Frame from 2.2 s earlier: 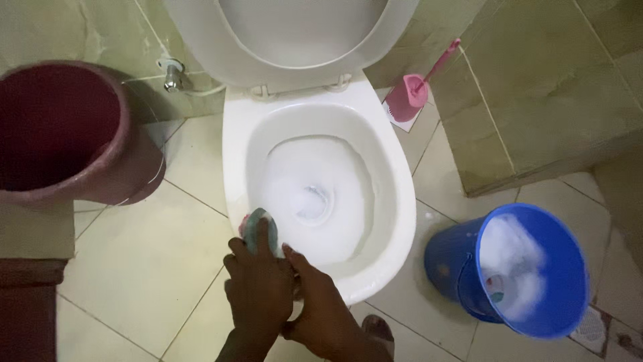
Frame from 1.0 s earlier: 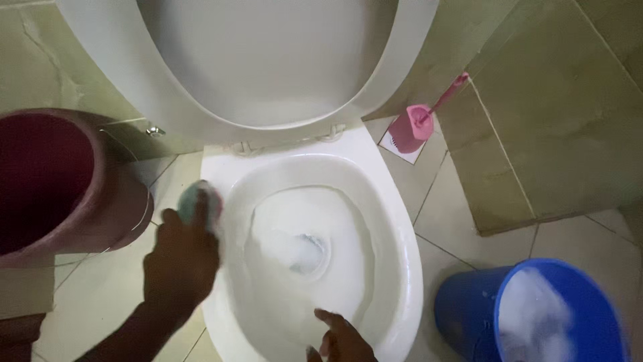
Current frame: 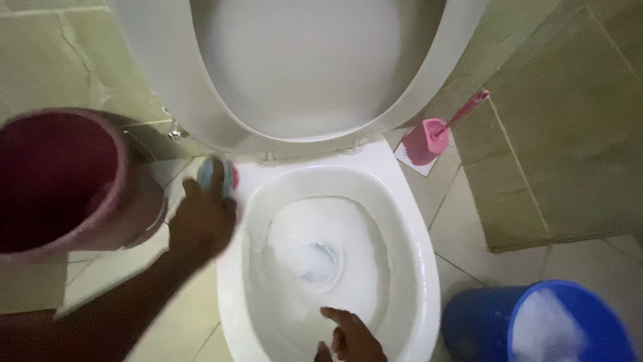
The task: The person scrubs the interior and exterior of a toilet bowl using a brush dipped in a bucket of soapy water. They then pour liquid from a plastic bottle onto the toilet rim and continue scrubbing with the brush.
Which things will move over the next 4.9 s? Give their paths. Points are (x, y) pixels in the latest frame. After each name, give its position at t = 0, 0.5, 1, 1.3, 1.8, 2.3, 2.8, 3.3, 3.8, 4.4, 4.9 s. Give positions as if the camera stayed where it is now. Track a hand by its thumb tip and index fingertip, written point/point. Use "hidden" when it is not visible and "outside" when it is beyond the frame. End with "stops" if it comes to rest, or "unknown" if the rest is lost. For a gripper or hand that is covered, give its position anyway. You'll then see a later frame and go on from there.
teal scrub brush with red and green bristles: (216, 181) (209, 172) (220, 173) (233, 178) (188, 263) (233, 325) (233, 335) (239, 355) (266, 360) outside outside
left hand: (234, 200)/(216, 157) (223, 194)/(205, 152) (236, 199)/(219, 171) (242, 207)/(234, 174) (210, 303)/(195, 261) outside/(236, 316) outside/(248, 330) outside/(261, 354) outside/(282, 357) outside outside
right hand: (327, 344)/(329, 312) (320, 340)/(322, 316) (327, 343)/(323, 333) (322, 349)/(320, 332) (322, 361)/(326, 344) outside outside outside outside outside outside

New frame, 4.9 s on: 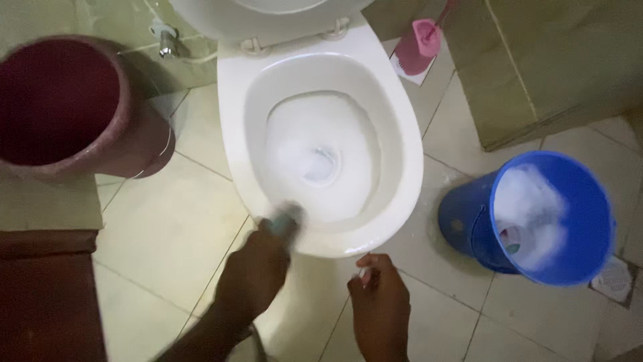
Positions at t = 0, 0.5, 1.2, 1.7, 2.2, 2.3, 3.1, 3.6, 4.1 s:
teal scrub brush with red and green bristles: (284, 225) (280, 225) (532, 224) (533, 241) (501, 231) (499, 225) (466, 119) (375, 66) (370, 100)
left hand: (282, 261)/(294, 230) (297, 263)/(297, 225) (522, 254)/(520, 199) (514, 187)/(523, 156) (517, 176)/(519, 153) (521, 174)/(522, 150) (421, 134)/(417, 105) (362, 131)/(356, 101) (354, 116)/(346, 90)
right hand: (352, 280)/(360, 270) (355, 281)/(360, 270) (518, 237)/(493, 229) (554, 233)/(530, 230) (496, 223)/(485, 222) (501, 222)/(489, 221) (465, 131)/(466, 108) (372, 86)/(371, 50) (371, 116)/(362, 82)

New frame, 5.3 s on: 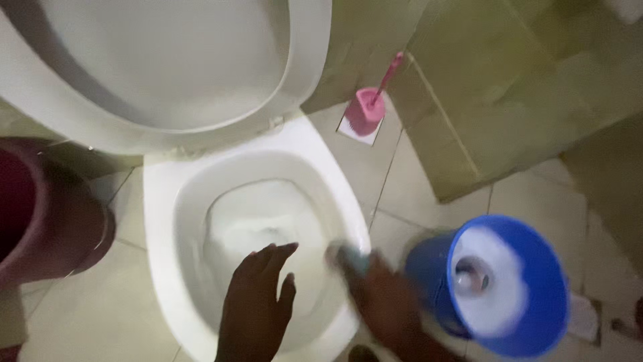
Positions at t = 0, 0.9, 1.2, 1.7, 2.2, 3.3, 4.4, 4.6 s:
teal scrub brush with red and green bristles: (350, 261) (337, 332) (338, 345) (362, 279) (340, 219) (350, 194) (305, 133) (313, 140)
left hand: (291, 276)/(291, 240) (255, 354)/(245, 313) (251, 358)/(240, 317) (267, 338)/(256, 300) (277, 320)/(271, 277) (283, 251)/(271, 212) (275, 218)/(258, 179) (272, 226)/(258, 182)
right hand: (343, 280)/(349, 252) (348, 348)/(344, 308) (343, 359)/(348, 312) (352, 305)/(350, 271) (334, 249)/(334, 214) (347, 213)/(344, 176) (303, 164)/(301, 128) (312, 158)/(307, 123)

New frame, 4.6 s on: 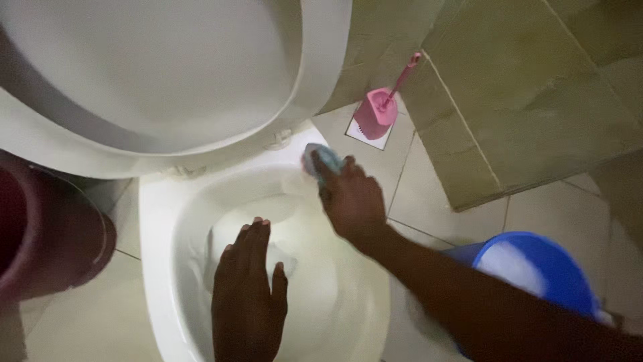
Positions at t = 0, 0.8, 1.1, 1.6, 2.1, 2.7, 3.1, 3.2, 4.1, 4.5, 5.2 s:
teal scrub brush with red and green bristles: (323, 165) (340, 161) (369, 181) (317, 185) (378, 270) outside outside outside (174, 288) (159, 291) (160, 247)
left hand: (278, 270)/(262, 220) (260, 296)/(244, 250) (260, 298)/(246, 255) (267, 280)/(252, 238) (247, 316)/(232, 272) outside outside outside/(218, 361) (197, 320)/(179, 275) (166, 330)/(158, 275) (185, 267)/(165, 230)
right hand: (322, 185)/(316, 146) (337, 176)/(337, 143) (360, 195)/(365, 163) (315, 200)/(306, 169) (358, 320)/(359, 284) outside/(354, 340) outside outside/(253, 358) outside/(261, 316) outside/(265, 300) (285, 343)/(286, 289)

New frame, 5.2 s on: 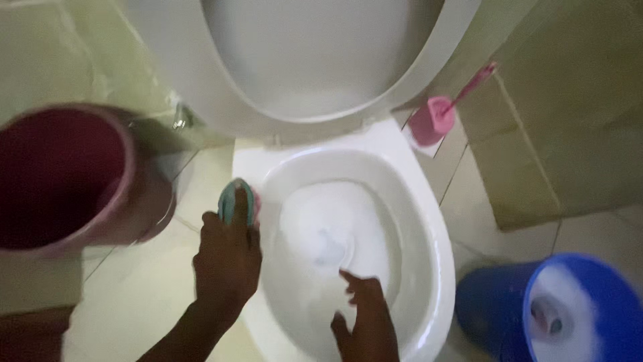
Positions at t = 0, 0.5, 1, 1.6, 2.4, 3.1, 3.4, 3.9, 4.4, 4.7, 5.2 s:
teal scrub brush with red and green bristles: (238, 206) (243, 186) (233, 163) (249, 177) (253, 176) (242, 176) (264, 199) (261, 218) (423, 275) (496, 299) (550, 357)
left hand: (258, 228)/(243, 192) (263, 213)/(251, 171) (249, 193)/(243, 149) (250, 196)/(255, 154) (253, 203)/(262, 167) (251, 193)/(246, 178) (248, 220)/(262, 182) (264, 243)/(271, 199) (444, 296)/(413, 260) (519, 331)/(489, 266) outside/(569, 322)
right hand: (334, 316)/(340, 267) (344, 311)/(344, 268) (349, 317)/(348, 275) (350, 314)/(354, 273) (376, 318)/(371, 280) (391, 319)/(387, 284) (386, 315)/(383, 282) (406, 327)/(405, 287) (448, 336)/(455, 297) (482, 347)/(481, 307) (526, 344)/(516, 323)

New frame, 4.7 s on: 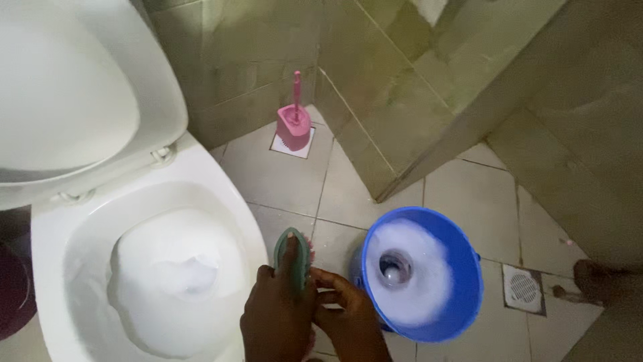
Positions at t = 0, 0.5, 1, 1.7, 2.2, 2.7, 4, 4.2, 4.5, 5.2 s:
teal scrub brush with red and green bristles: (293, 263) (353, 296) (397, 300) (397, 294) (422, 265) (421, 269) (423, 281) (424, 280) (424, 276) (390, 262)
clear plastic container: (394, 268) (394, 268) (394, 268) (394, 268) (394, 268) (394, 268) (394, 242) (395, 236) (392, 228) (303, 221)
left hand: (311, 284)/(289, 238) (336, 304)/(344, 264) (340, 321)/(337, 273) (364, 287)/(356, 264) (362, 259)/(355, 242) (394, 278)/(386, 259) (394, 258)/(351, 243) (394, 251)/(363, 246) (389, 240)/(361, 240) (288, 209)/(266, 215)
right hand: (309, 307)/(313, 272) (345, 291)/(351, 276) (403, 297)/(394, 296) (402, 288)/(395, 291) (424, 260)/(418, 267) (429, 257)/(417, 267) (425, 269)/(414, 271) (425, 269)/(414, 271) (428, 266)/(418, 268) (397, 249)/(388, 251)

